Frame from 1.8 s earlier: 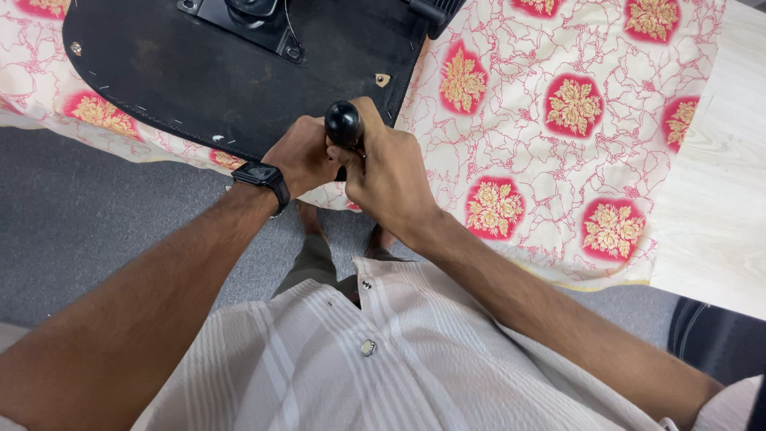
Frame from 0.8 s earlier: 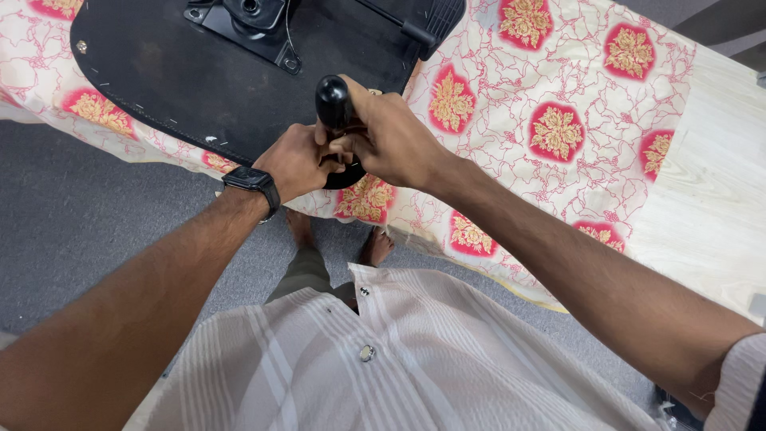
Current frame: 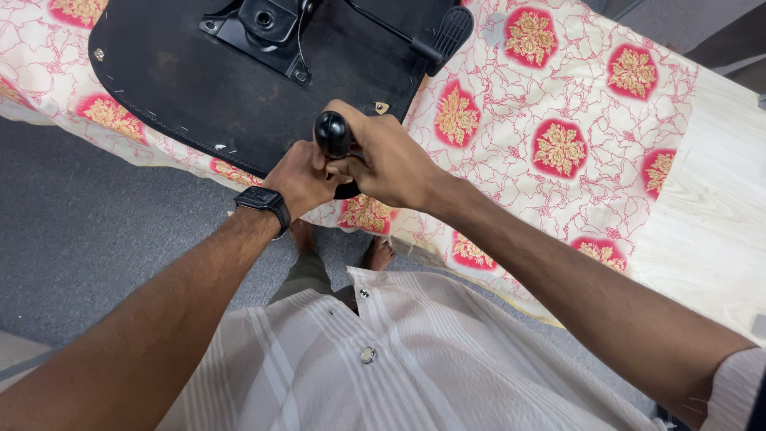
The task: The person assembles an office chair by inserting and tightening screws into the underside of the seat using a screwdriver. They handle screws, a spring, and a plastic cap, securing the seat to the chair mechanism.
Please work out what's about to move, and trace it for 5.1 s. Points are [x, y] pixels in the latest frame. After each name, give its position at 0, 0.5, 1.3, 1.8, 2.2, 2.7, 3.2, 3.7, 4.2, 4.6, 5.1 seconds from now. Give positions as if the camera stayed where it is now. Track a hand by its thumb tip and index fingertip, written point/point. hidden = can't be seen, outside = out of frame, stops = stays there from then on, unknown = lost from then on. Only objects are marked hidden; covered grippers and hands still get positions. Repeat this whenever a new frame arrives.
black-handled screwdriver: [333, 136] [329, 155] [348, 142] [343, 145] [354, 154] [340, 134] [352, 144] [345, 113] [257, 49] [258, 26] [253, 21]
left hand: [342, 175]/[334, 179] [335, 168]/[330, 174] [346, 171]/[335, 171] [352, 173]/[333, 172] [350, 174]/[333, 177] [354, 177]/[344, 171] [350, 168]/[334, 177] [318, 146]/[310, 132] outside outside outside
right hand: [333, 168]/[328, 138] [327, 174]/[327, 140] [346, 169]/[339, 143] [348, 169]/[336, 143] [347, 174]/[345, 147] [337, 165]/[334, 148] [349, 166]/[348, 147] [333, 144]/[337, 117] [262, 83]/[252, 51] [256, 59]/[253, 37] [246, 52]/[251, 32]

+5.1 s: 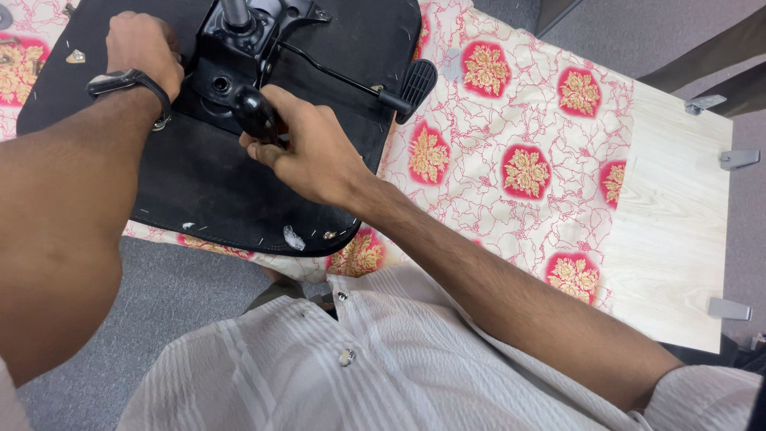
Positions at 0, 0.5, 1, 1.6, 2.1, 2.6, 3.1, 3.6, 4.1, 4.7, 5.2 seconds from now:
black-handled screwdriver: [259, 117] [255, 116] [266, 102] [392, 92] [449, 90] [443, 93] [441, 95] [442, 92] [433, 95] [421, 107] [409, 103]
small metal screw: hidden hidden hidden [256, 150] [393, 166] [392, 169] [390, 165] stops
left hand: [173, 57]/[172, 47] [156, 48]/[155, 27] [105, 45]/[126, 53] [249, 135]/[259, 133] [383, 148]/[388, 157] [387, 158]/[389, 154] [383, 158]/[389, 151] [395, 169]/[392, 154] [393, 169]/[389, 154] [398, 164]/[393, 155] [386, 159]/[392, 154]
right hand: [253, 149]/[257, 129] [252, 147]/[258, 132] [259, 140]/[263, 114] [363, 116]/[377, 107] [420, 110]/[434, 106] [417, 113]/[431, 110] [415, 116]/[429, 113] [417, 117]/[429, 110] [411, 124]/[419, 108] [391, 139]/[417, 109] [390, 139]/[419, 109]

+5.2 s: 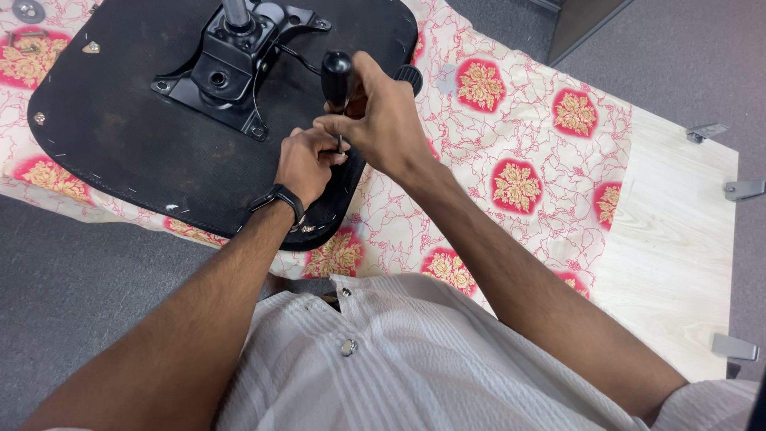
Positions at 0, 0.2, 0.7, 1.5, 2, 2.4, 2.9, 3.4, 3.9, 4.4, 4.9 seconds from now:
black-handled screwdriver: [337, 87] [341, 84] [338, 85] [334, 88] [321, 79] [301, 77] [322, 83] [310, 82] [335, 79] stops
right hand: [319, 121]/[348, 95] [315, 115]/[341, 86] [323, 117]/[326, 97] [312, 118]/[329, 91] [311, 108]/[308, 77] [309, 107]/[311, 73] [307, 115]/[310, 83] [312, 112]/[308, 80] [323, 108]/[330, 73] [312, 107]/[313, 69] [321, 111]/[347, 76]

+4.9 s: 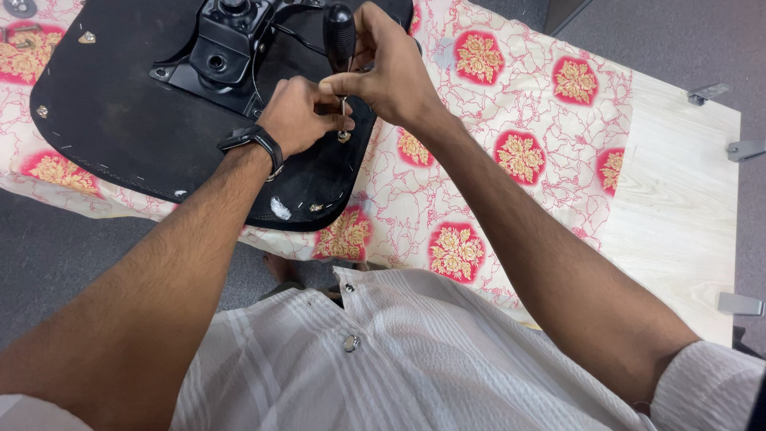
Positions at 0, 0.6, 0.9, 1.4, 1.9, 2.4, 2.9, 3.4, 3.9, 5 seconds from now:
right hand: [329, 86]/[353, 47] [325, 73]/[339, 34] [323, 70]/[329, 27] [322, 62]/[329, 19] [326, 65]/[354, 32] [325, 74]/[327, 37] [326, 86]/[347, 49] [325, 64]/[324, 15] [323, 80]/[346, 45] [332, 91]/[351, 60]

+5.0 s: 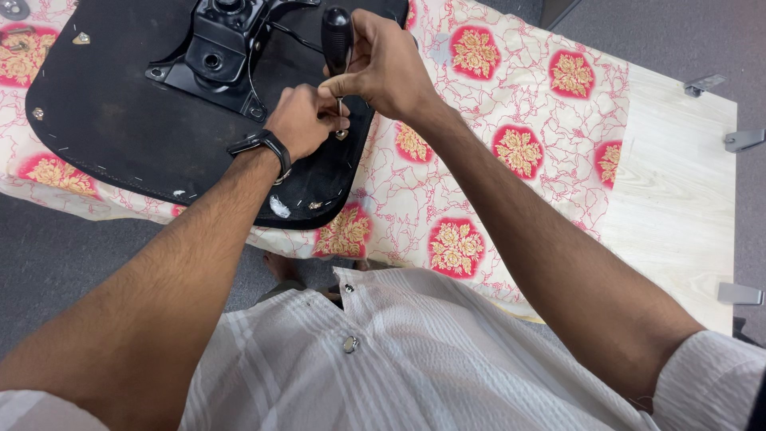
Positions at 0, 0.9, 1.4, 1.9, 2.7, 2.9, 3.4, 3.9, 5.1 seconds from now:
black-handled screwdriver: [337, 51] [342, 52] [338, 48] [336, 51] [350, 56] [351, 45] [363, 62] [339, 61] [364, 68]
right hand: [331, 90]/[350, 59] [317, 86]/[332, 50] [323, 75]/[325, 34] [330, 78]/[328, 51] [338, 82]/[352, 52] [330, 83]/[333, 47] [332, 89]/[348, 68] [326, 93]/[333, 70] [342, 92]/[362, 65]

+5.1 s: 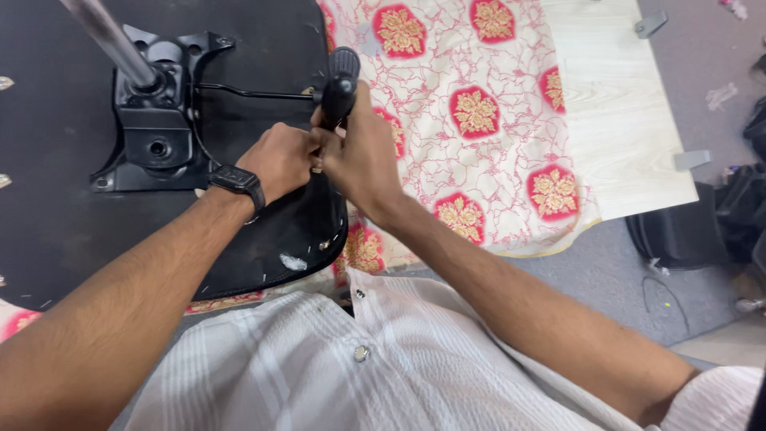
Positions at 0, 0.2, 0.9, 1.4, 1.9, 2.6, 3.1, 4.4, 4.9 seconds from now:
black-handled screwdriver: [336, 103] [341, 89] [325, 68] outside outside outside outside outside outside
small metal screw: [317, 165] [315, 148] [291, 131] [272, 74] [313, 81] [316, 90] [318, 90] hidden hidden
left hand: [306, 158]/[323, 147] [311, 149]/[306, 140] [276, 133]/[281, 124] [275, 71]/[272, 70] [303, 78]/[305, 68] [315, 90]/[315, 87] [312, 85]/[316, 92] [318, 87]/[311, 90] [310, 90]/[312, 91]
right hand: [323, 133]/[333, 100] [322, 115]/[335, 76] [307, 104]/[316, 68] [329, 27]/outside outside [319, 5]/outside [311, 25]/[313, 4] [302, 25]/outside [304, 17]/outside

